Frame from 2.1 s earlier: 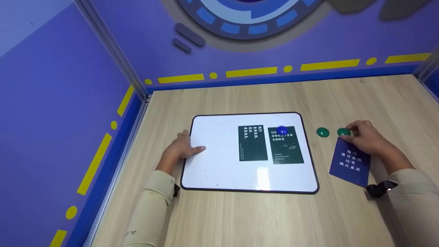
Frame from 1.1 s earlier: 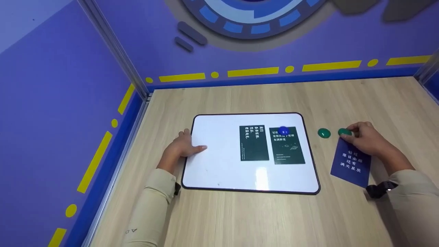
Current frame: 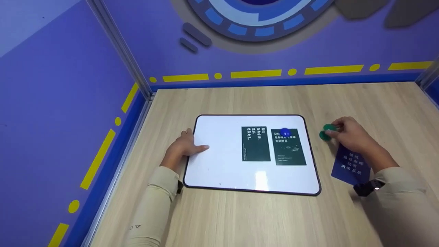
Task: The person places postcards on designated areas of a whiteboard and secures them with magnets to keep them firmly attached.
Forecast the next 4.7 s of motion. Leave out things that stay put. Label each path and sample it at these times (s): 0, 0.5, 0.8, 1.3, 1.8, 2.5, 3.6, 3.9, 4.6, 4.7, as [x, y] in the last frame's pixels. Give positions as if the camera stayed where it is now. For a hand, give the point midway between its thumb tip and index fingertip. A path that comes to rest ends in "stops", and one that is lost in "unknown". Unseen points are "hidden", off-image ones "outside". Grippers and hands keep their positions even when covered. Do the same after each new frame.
green round magnet: [330, 128] [290, 130] [272, 131] [259, 132] [256, 132] stops
right hand: [331, 129] [290, 131] [273, 133] [260, 133] [256, 133] [255, 132] [256, 132] [257, 132] [289, 130] [303, 129]

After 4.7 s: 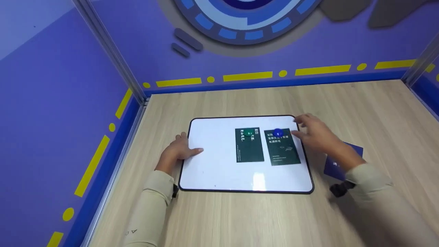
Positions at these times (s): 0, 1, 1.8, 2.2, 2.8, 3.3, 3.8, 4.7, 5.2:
dark blue postcard: [344, 161] [343, 162] [341, 161] [342, 160] [341, 161] [341, 161] [341, 161] [308, 147] [264, 150]
right hand: [295, 129] [353, 148] [352, 155] [353, 155] [352, 155] [352, 155] [361, 151] [323, 135] [275, 136]

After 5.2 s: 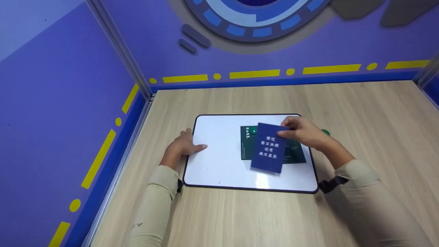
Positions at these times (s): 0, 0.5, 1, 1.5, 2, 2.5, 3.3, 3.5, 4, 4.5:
dark blue postcard: [270, 148] [239, 148] [224, 145] [221, 141] [222, 141] [221, 142] [223, 143] stops
right hand: [281, 134] [250, 135] [233, 133] [232, 128] [231, 127] [231, 127] [232, 127] [232, 126] [233, 127] [277, 114]

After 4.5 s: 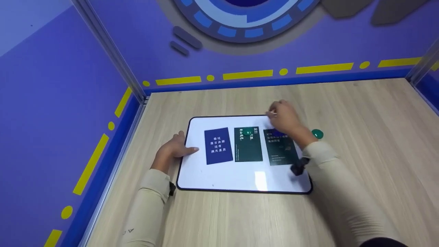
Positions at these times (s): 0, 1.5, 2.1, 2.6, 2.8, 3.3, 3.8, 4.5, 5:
right hand: [270, 115] [316, 137] stops

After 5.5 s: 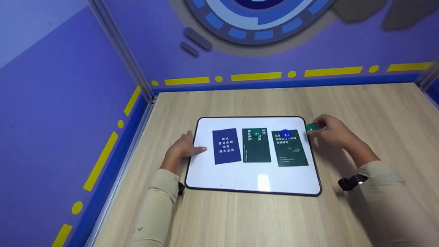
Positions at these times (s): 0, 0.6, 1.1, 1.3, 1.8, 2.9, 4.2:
green round magnet: [313, 128] [264, 132] [234, 134] [227, 133] [225, 133] stops
right hand: [312, 131] [264, 135] [234, 137] [227, 135] [225, 136] stops

